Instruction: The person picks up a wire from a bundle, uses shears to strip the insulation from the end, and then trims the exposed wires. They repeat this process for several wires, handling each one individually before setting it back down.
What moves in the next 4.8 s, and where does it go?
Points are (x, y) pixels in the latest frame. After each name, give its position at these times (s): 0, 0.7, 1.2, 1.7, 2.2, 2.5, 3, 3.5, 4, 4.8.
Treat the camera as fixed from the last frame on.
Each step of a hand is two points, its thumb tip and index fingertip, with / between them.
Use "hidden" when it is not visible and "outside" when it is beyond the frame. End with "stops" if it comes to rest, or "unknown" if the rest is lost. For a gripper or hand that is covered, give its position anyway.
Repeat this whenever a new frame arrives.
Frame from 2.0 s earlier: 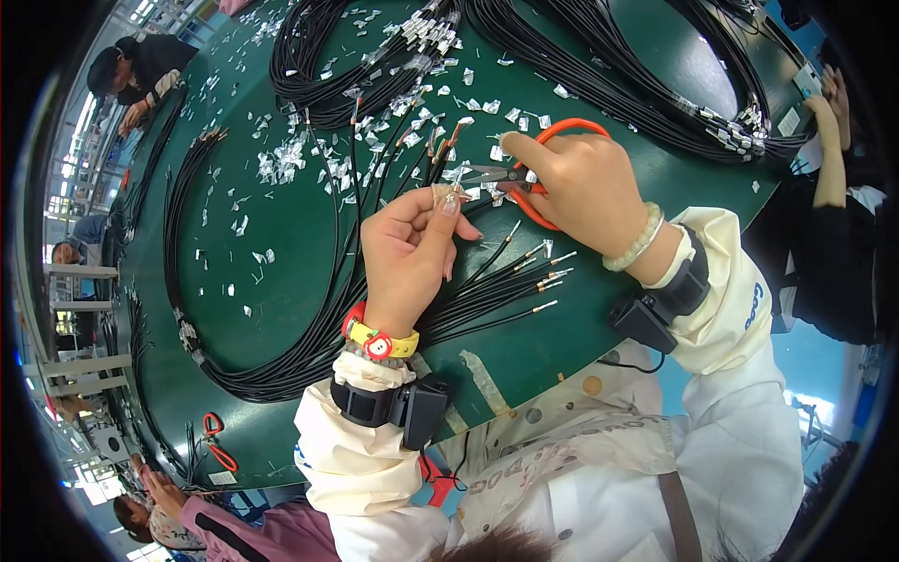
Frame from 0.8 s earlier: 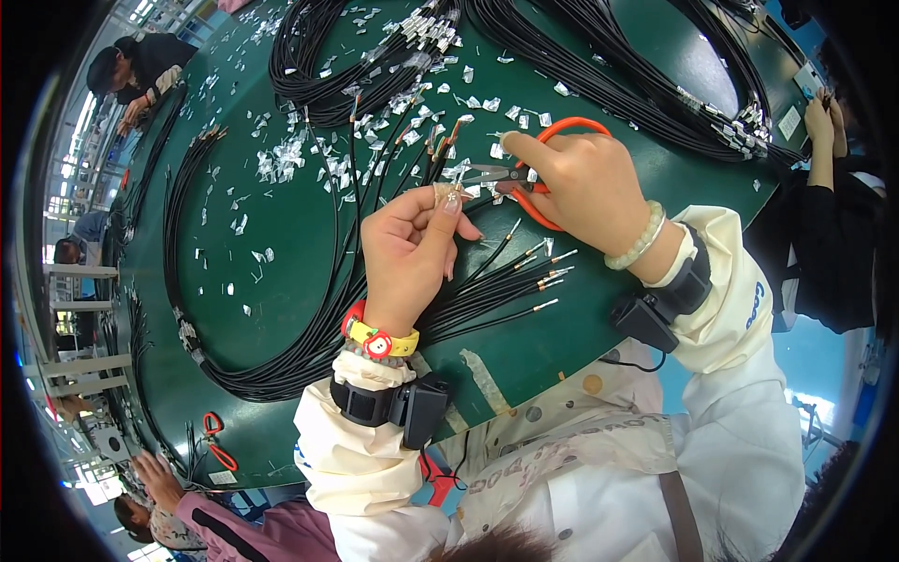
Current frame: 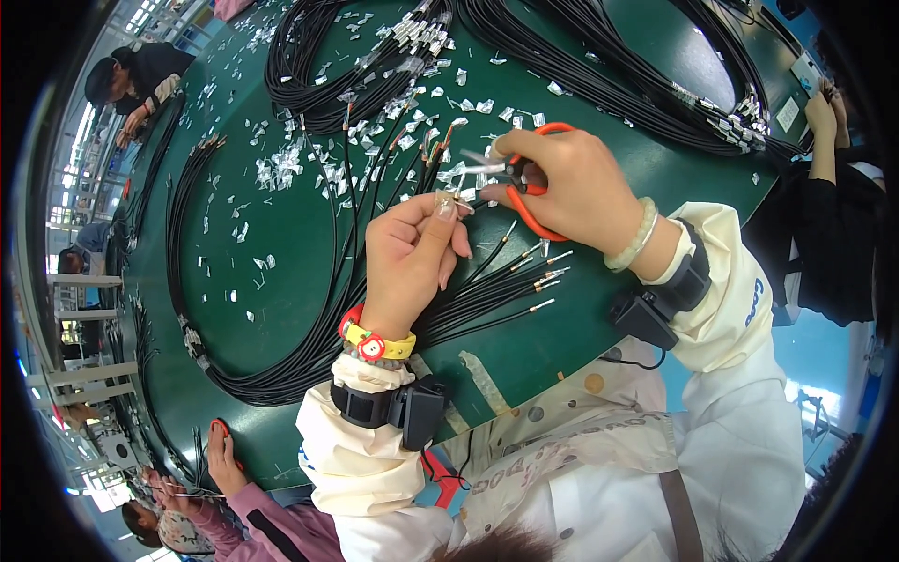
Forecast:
orange-handled shears: (518, 173) (528, 178) (524, 179) (518, 185) (548, 184) (549, 187) (546, 162) (541, 164) (521, 149) (510, 158)
black cable with stripped end: (454, 201) (448, 201) (458, 194) (456, 196) (495, 206) (505, 203) (489, 192) (486, 184) (480, 198) (454, 183)
left hand: (449, 200)/(469, 211) (442, 198)/(461, 213) (453, 196)/(470, 206) (470, 206)/(473, 211) (488, 213)/(489, 203) (493, 216)/(494, 205) (480, 206)/(479, 196) (481, 191)/(481, 179) (476, 209)/(480, 193) (443, 177)/(464, 184)
right hand: (503, 189)/(508, 158) (525, 178)/(520, 150) (541, 172)/(517, 140) (536, 188)/(511, 156) (521, 190)/(539, 170) (525, 205)/(547, 183) (505, 196)/(526, 179) (514, 167)/(547, 147) (486, 169)/(511, 146) (467, 176)/(502, 146)

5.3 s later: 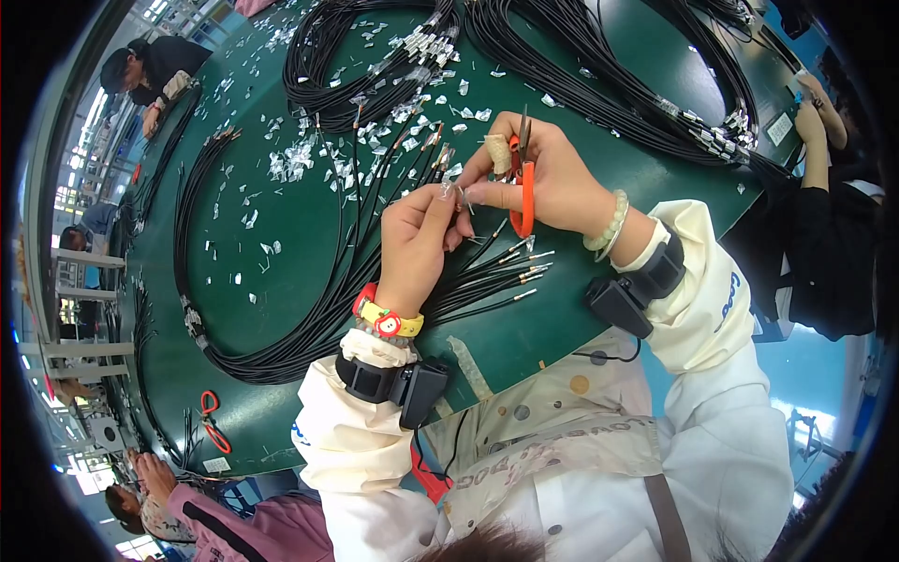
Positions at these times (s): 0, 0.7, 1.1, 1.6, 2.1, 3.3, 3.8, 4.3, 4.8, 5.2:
orange-handled shears: (524, 176) (552, 158) (547, 153) (568, 155) (560, 215) (515, 235) (559, 152) (551, 142) (500, 167) (467, 216)
black cable with stripped end: (459, 195) (485, 179) (471, 178) (499, 168) (470, 176) (452, 190) (434, 189) hidden hidden hidden
black cable with stripped end: (509, 263) (509, 263) (509, 263) (509, 263) (509, 263) (509, 263) (509, 263) (509, 263) (439, 224) (415, 243)
left hand: (444, 187)/(471, 201) (476, 172)/(492, 183) (467, 164)/(477, 175) (489, 167)/(495, 179) (458, 170)/(473, 180) (451, 195)/(450, 204) (421, 189)/(436, 203) (413, 206)/(392, 210) (458, 236)/(437, 233) (423, 251)/(423, 248)
right hand: (474, 195)/(514, 163) (499, 175)/(535, 147) (495, 177)/(531, 140) (519, 167)/(547, 136) (542, 178)/(541, 255) (491, 174)/(507, 266) (590, 93)/(501, 157) (505, 109)/(491, 132) (449, 174)/(468, 157) (429, 229)/(449, 208)

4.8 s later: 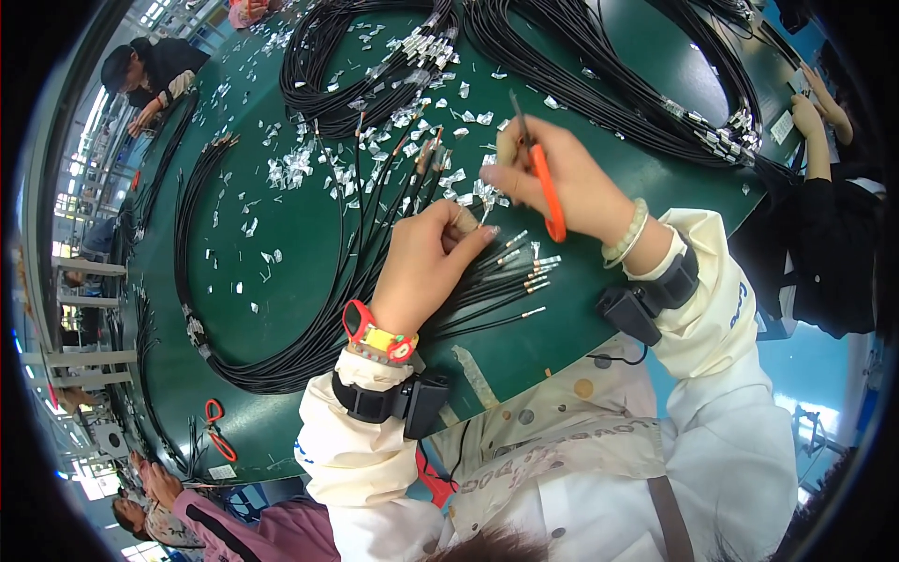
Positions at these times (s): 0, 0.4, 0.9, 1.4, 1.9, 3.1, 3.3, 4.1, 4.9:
orange-handled shears: (539, 169) (507, 217) (556, 202) (561, 217) (582, 226) (618, 282) (597, 293) (518, 292) (559, 214)
black cable with stripped end: (479, 225) (458, 245) (488, 244) (510, 245) (532, 254) (545, 265) (553, 274) (463, 269) (496, 231)
left hand: (494, 237)/(472, 235) (459, 253)/(457, 250) (489, 250)/(487, 248) (512, 253)/(500, 245) (521, 258)/(519, 258) (544, 272)/(539, 270) (543, 282)/(543, 276) (451, 274)/(445, 272) (493, 244)/(488, 242)
right hand: (489, 175)/(507, 158) (468, 230)/(490, 209) (503, 225)/(535, 192) (516, 235)/(542, 207) (537, 244)/(547, 206) (585, 322)/(607, 263) (577, 338)/(601, 272) (481, 338)/(519, 275) (558, 216)/(543, 166)

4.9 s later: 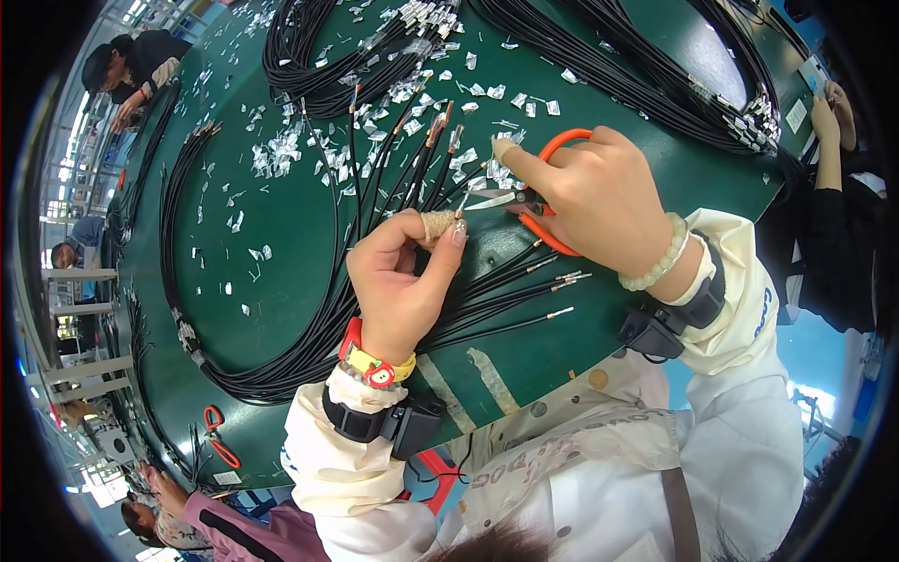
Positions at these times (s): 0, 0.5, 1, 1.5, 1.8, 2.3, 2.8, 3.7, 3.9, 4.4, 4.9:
orange-handled shears: (531, 198) (526, 193) (523, 191) (522, 196) (522, 189) (512, 186) (512, 187) (524, 208) (562, 222) (552, 160) (515, 163)
black cable with stripped end: (459, 218) (462, 215) (452, 212) (456, 214) (454, 212) (452, 210) (452, 211) (475, 220) (523, 233) (497, 186) (454, 201)
left hand: (460, 231)/(456, 229) (459, 232)/(455, 230) (452, 224)/(446, 226) (454, 229)/(439, 240) (449, 225)/(448, 222) (446, 222)/(448, 216) (447, 223)/(446, 221) (477, 234)/(470, 231) (509, 255)/(510, 251) (487, 197)/(487, 189) (451, 211)/(451, 203)
right hand: (531, 200)/(513, 148) (547, 180)/(511, 145) (545, 176)/(507, 141) (542, 184)/(506, 155) (529, 190)/(491, 162) (529, 173)/(498, 153) (532, 174)/(503, 152) (498, 218)/(518, 204) (537, 230)/(549, 224) (517, 192)/(528, 164) (468, 194)/(493, 157)

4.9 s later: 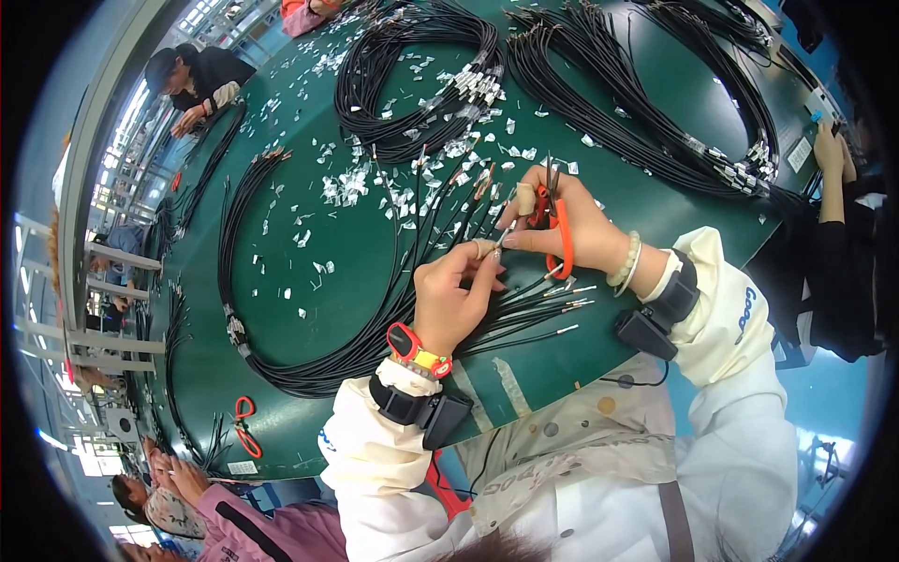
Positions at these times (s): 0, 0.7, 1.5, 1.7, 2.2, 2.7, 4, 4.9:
orange-handled shears: (555, 215) (575, 227) (555, 199) (566, 195) (569, 224) (588, 229) (568, 222) (588, 229)
black cable with stripped end: (499, 246) (518, 255) (506, 244) (483, 234) (497, 249) (501, 249) (498, 247) (524, 250)
left hand: (495, 255)/(496, 248) (513, 266)/(513, 261) (506, 250)/(507, 234) (487, 242)/(494, 231) (484, 247)/(495, 247) (501, 259)/(502, 249) (497, 255)/(496, 251) (522, 259)/(521, 252)
right hand: (512, 240)/(536, 208) (533, 238)/(567, 210) (521, 229)/(545, 204) (522, 219)/(544, 196) (516, 249)/(540, 220) (533, 258)/(565, 232) (513, 239)/(549, 212) (537, 240)/(570, 211)

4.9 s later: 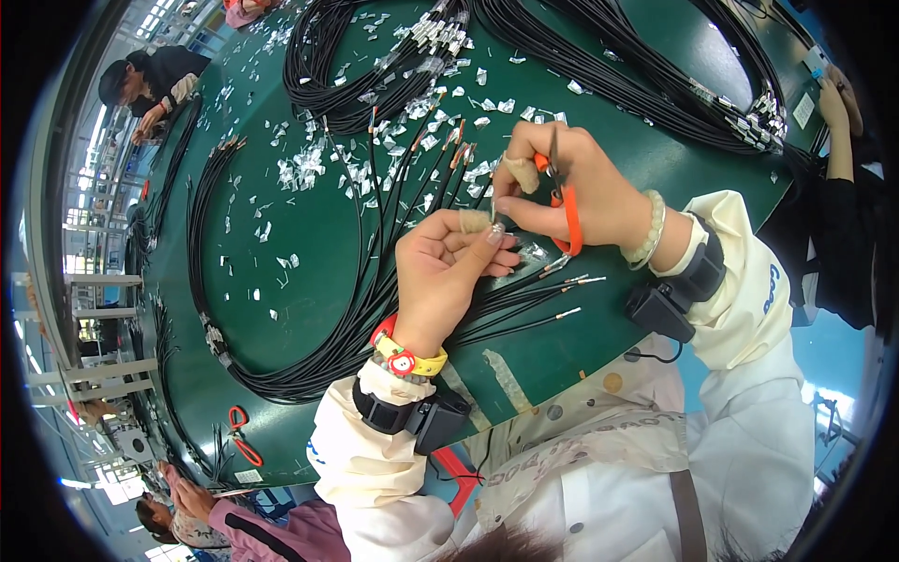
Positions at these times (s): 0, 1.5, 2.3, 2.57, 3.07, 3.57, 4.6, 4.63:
orange-handled shears: (562, 194) (579, 178) (573, 189) (576, 189) (547, 203) (559, 171) (584, 197) (587, 189)
black cable with stripped end: (494, 221) (523, 247) (523, 254) (522, 255) (521, 260) (496, 245) (500, 237) (501, 232)
left hand: (493, 229)/(493, 222) (516, 256)/(504, 262) (507, 268)/(503, 262) (511, 268)/(497, 273) (508, 276)/(501, 272) (484, 238)/(495, 251) (496, 229)/(494, 239) (493, 226)/(493, 238)
right hand: (507, 209)/(540, 176) (543, 229)/(567, 187) (543, 235)/(559, 197) (543, 241)/(561, 198) (515, 247)/(537, 201) (505, 222)/(546, 182) (523, 232)/(564, 190) (524, 219)/(570, 182)

